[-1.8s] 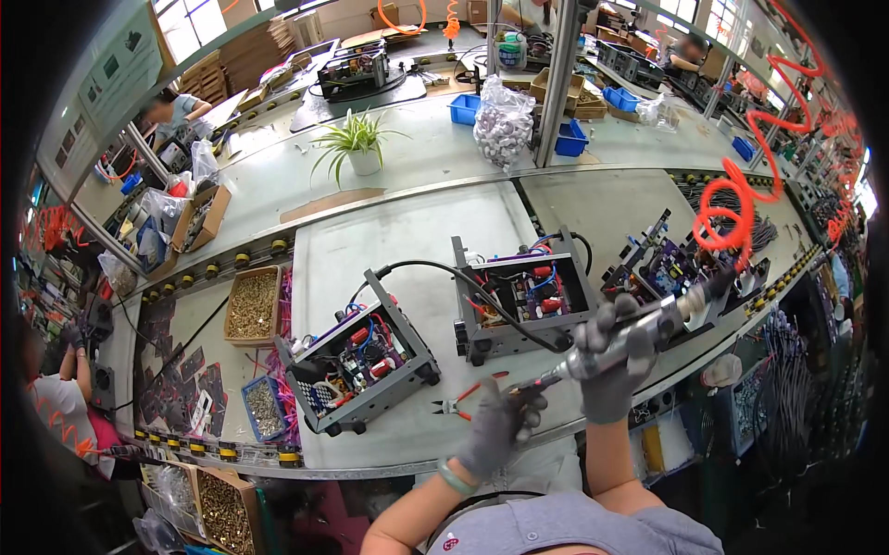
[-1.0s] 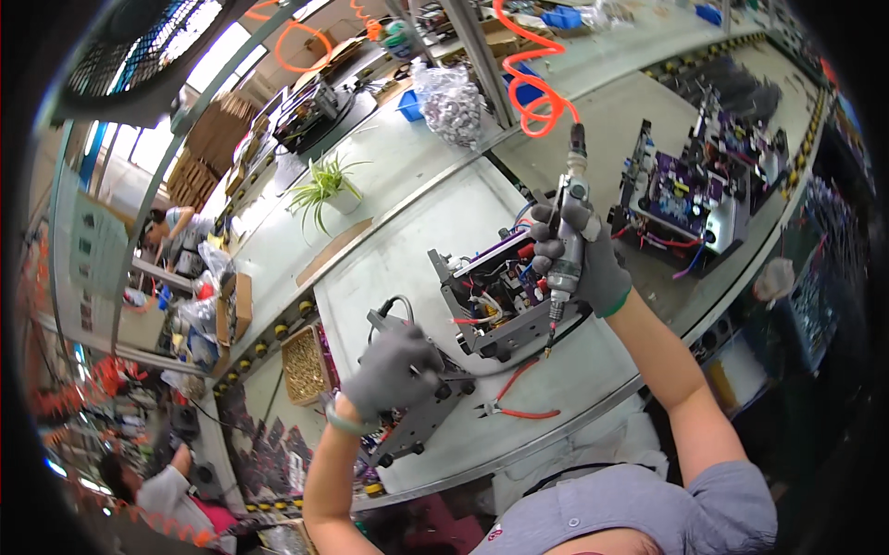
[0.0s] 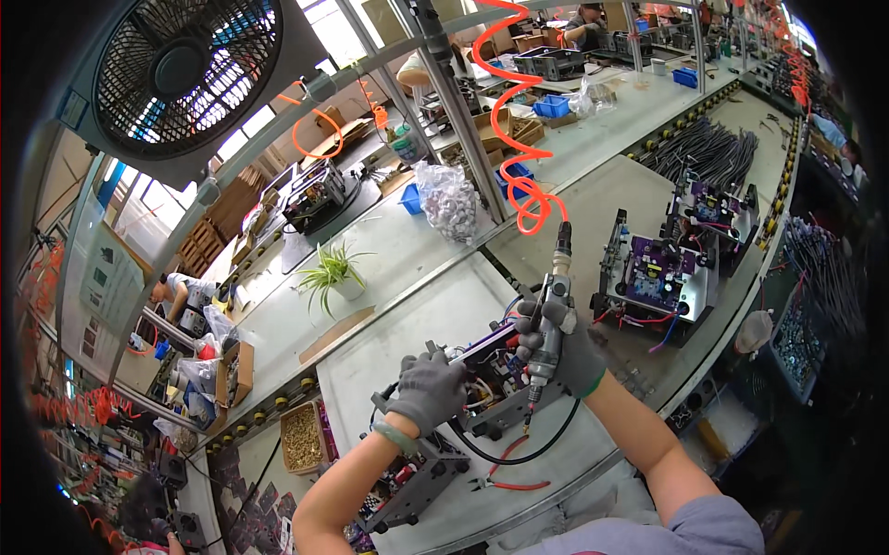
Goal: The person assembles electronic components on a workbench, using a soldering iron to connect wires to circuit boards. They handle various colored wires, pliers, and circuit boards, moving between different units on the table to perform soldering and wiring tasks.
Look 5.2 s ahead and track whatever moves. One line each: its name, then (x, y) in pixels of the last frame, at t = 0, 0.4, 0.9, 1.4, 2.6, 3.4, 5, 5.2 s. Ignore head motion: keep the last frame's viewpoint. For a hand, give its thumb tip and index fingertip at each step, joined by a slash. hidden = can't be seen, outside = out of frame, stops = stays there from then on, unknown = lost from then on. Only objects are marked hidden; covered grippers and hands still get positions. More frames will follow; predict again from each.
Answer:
pneumatic screwdriver with orange coiled hose: (550, 326) (551, 323) (552, 329) (555, 329) (562, 286) (538, 295) (594, 404) (595, 417)
open black chassis with circuit boards: (493, 379) (496, 375) (497, 381) (497, 374) (510, 372) (497, 373) (489, 373) (489, 373)
left hand: (459, 386)/(457, 375) (462, 377)/(457, 370) (503, 357)/(499, 354) (502, 378)/(494, 367) (482, 374)/(474, 374) (482, 373)/(476, 372) (523, 460)/(540, 462) (500, 452)/(521, 451)
right hand: (546, 304)/(529, 309) (546, 304)/(530, 309) (550, 302)/(530, 306) (555, 300)/(532, 305) (523, 298)/(525, 273) (494, 315)/(500, 287) (569, 439)/(553, 395) (585, 441)/(566, 394)

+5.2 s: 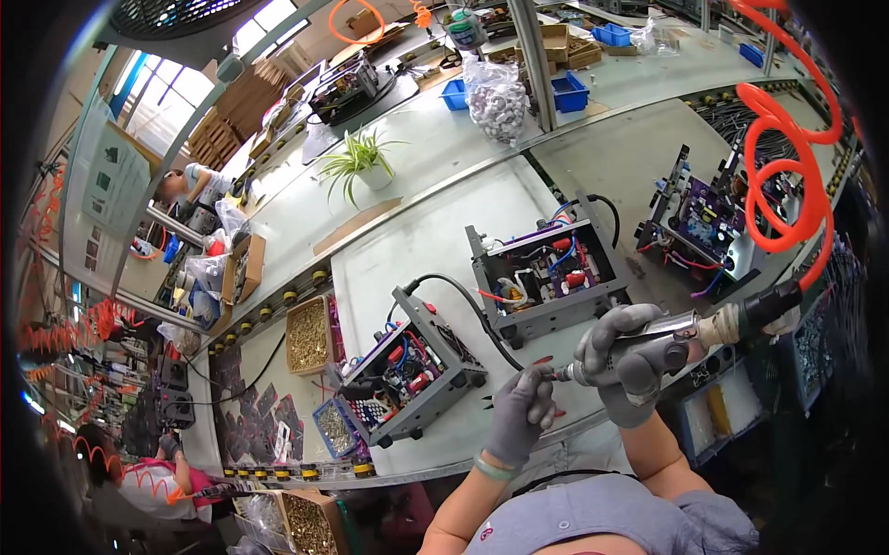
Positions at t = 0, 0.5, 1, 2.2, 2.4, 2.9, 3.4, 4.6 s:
pneumatic screwdriver with orange coiled hose: (653, 347) (670, 367) (692, 356) (630, 248) (563, 252) (597, 232) (577, 281) (550, 270)
open black chassis with circuit boards: (406, 372) (406, 372) (406, 372) (406, 372) (406, 372) (406, 372) (406, 371) (357, 341)
open black chassis with circuit boards: (547, 275) (547, 275) (554, 274) (543, 269) (544, 275) (538, 281) (528, 282) (494, 256)
left hand: (528, 369)/(548, 371) (525, 366)/(553, 375) (521, 288)/(514, 280) (523, 307)/(522, 308) (529, 305)/(525, 302) (529, 296)/(526, 295) (362, 387)/(339, 363) (335, 385)/(308, 392)
right hand: (641, 370)/(623, 315) (656, 415)/(635, 348) (690, 389)/(679, 314) (584, 261)/(578, 230) (517, 273)/(521, 243) (542, 265)/(541, 216) (557, 269)/(544, 273) (538, 293)/(531, 281)

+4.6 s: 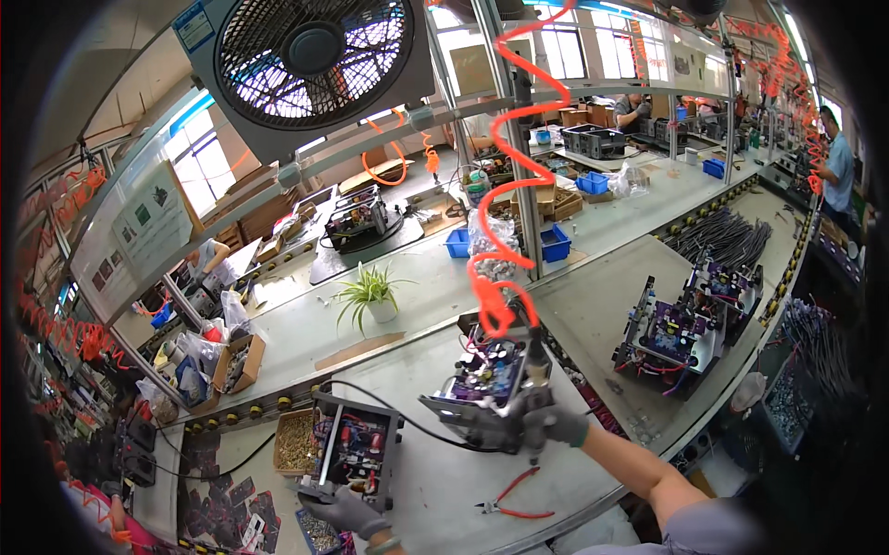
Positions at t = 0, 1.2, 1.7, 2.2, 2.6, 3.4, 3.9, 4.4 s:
pneumatic screwdriver with orange coiled hose: (535, 395) (571, 385) (576, 488) (567, 486) (575, 479) (559, 478) (562, 482) (550, 483)
open black chassis with circuit boards: (356, 451) (415, 435) (399, 391) (399, 391) (399, 391) (409, 412) (404, 418) (404, 418)
open black chassis with circuit boards: (489, 384) (506, 339) (506, 339) (513, 335) (492, 359) stops
left hand: (327, 489)/(298, 490) (448, 485)/(425, 479) (408, 443)/(386, 433) (512, 362)/(492, 355) (507, 398)/(490, 383) (420, 454)/(386, 435) (321, 532)/(313, 519) (311, 525)/(309, 524)
right hand: (524, 415)/(519, 406) (559, 378)/(557, 362) (564, 492)/(558, 464) (588, 490)/(562, 466) (580, 481)/(557, 473) (549, 479)/(539, 467) (546, 482)/(533, 472) (530, 476)/(526, 476)

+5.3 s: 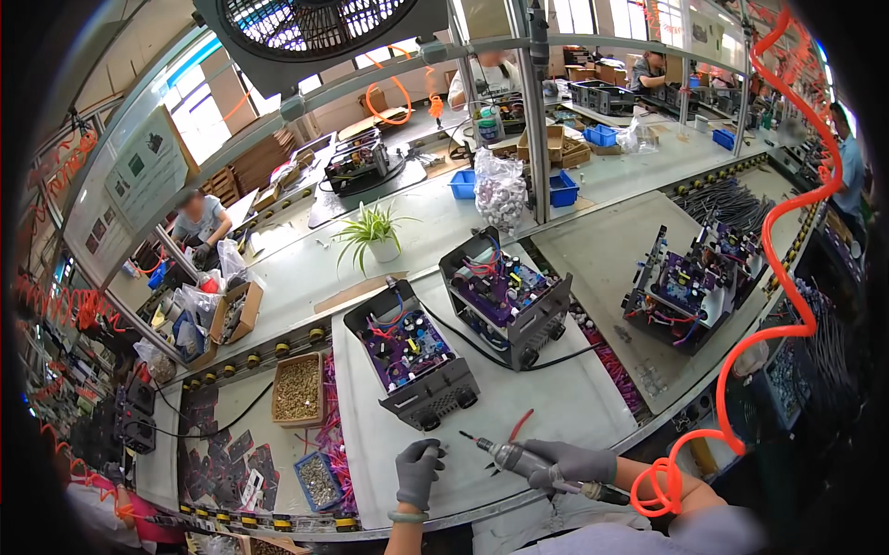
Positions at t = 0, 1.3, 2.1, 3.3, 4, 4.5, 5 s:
pneumatic screwdriver with orange coiled hose: (539, 469) (535, 496) (512, 475) (445, 493) (557, 499) (538, 497) (535, 500)
left hand: (436, 445)/(439, 443) (442, 452)/(451, 454) (389, 412)/(400, 407) (383, 377)/(402, 374) (444, 453)/(437, 445) (433, 452)/(433, 449) (449, 447)/(460, 452)
right hand: (530, 484)/(510, 450) (520, 503)/(502, 473) (501, 478)/(484, 453) (432, 470)/(425, 467) (545, 504)/(530, 490) (529, 503)/(511, 491) (529, 505)/(506, 491)

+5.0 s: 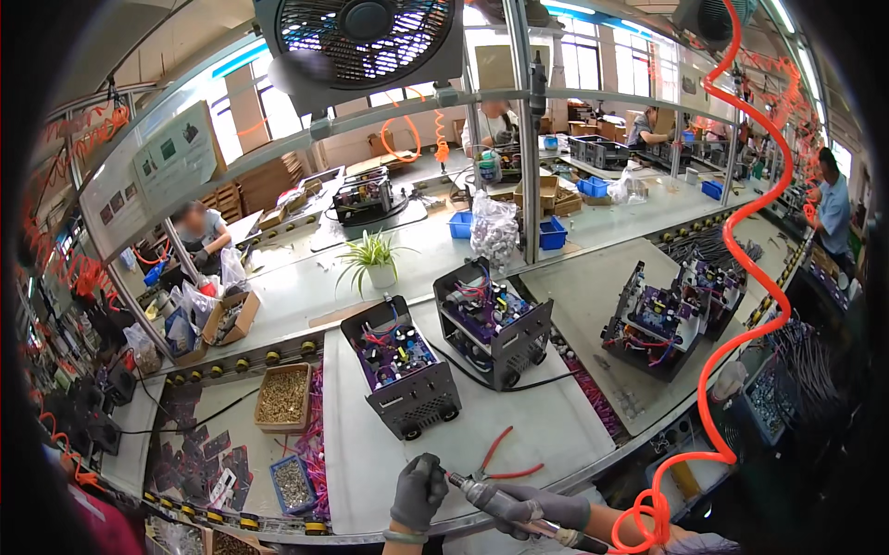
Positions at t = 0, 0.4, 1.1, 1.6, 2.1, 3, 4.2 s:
pneumatic screwdriver with orange coiled hose: (511, 509) (526, 505) (523, 457) (506, 450) (529, 467) (550, 498) (560, 476)
left hand: (427, 457)/(437, 464) (446, 446)/(453, 459) (438, 366)/(424, 351) (445, 366)/(431, 366) (427, 393)/(422, 380) (418, 466)/(415, 463) (481, 413)/(491, 420)
right hand: (505, 512)/(482, 502) (512, 517)/(497, 487) (516, 443)/(495, 436) (495, 431)/(479, 435) (526, 465)/(501, 461) (537, 504)/(518, 490) (546, 486)/(530, 455)

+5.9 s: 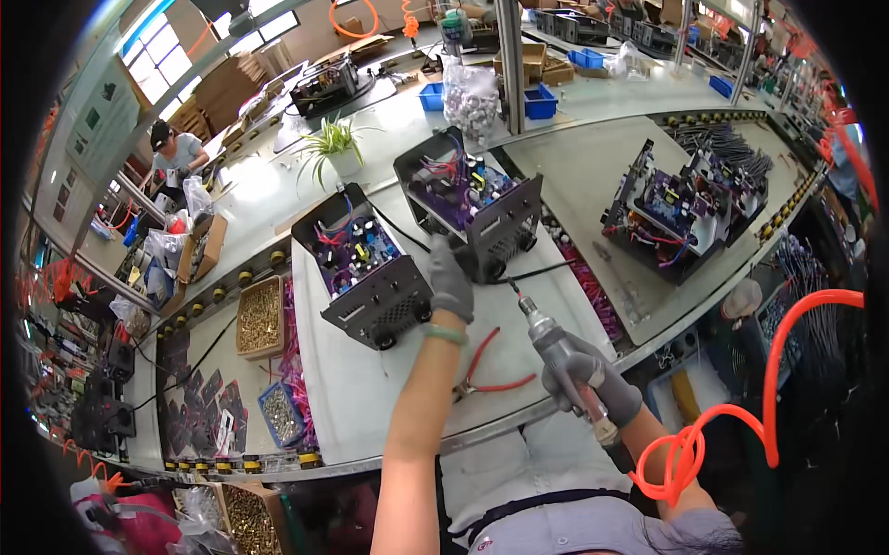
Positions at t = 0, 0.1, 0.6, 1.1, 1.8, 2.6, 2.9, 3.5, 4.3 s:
pneumatic screwdriver with orange coiled hose: (567, 370) (566, 364) (539, 356) (540, 348) (610, 284) (537, 421) (541, 421) (558, 416) (564, 357)
open black chassis with circuit boards: (468, 203) (479, 208) (480, 215) (480, 215) (474, 225) (474, 225) (474, 225) (474, 225) (472, 211)
left hand: (466, 242)/(464, 233) (446, 235)/(463, 237) (449, 237)/(469, 245) (450, 237)/(471, 250) (390, 374)/(391, 366) (409, 364)/(411, 362) (435, 353)/(449, 363) (475, 331)/(476, 348) (526, 227)/(500, 222)
right hand: (572, 357)/(544, 344) (567, 350)/(540, 337) (528, 337)/(511, 325) (527, 324)/(515, 332) (602, 272)/(592, 278) (528, 435)/(505, 408) (542, 438)/(507, 409) (544, 442)/(533, 382) (556, 324)/(545, 334)

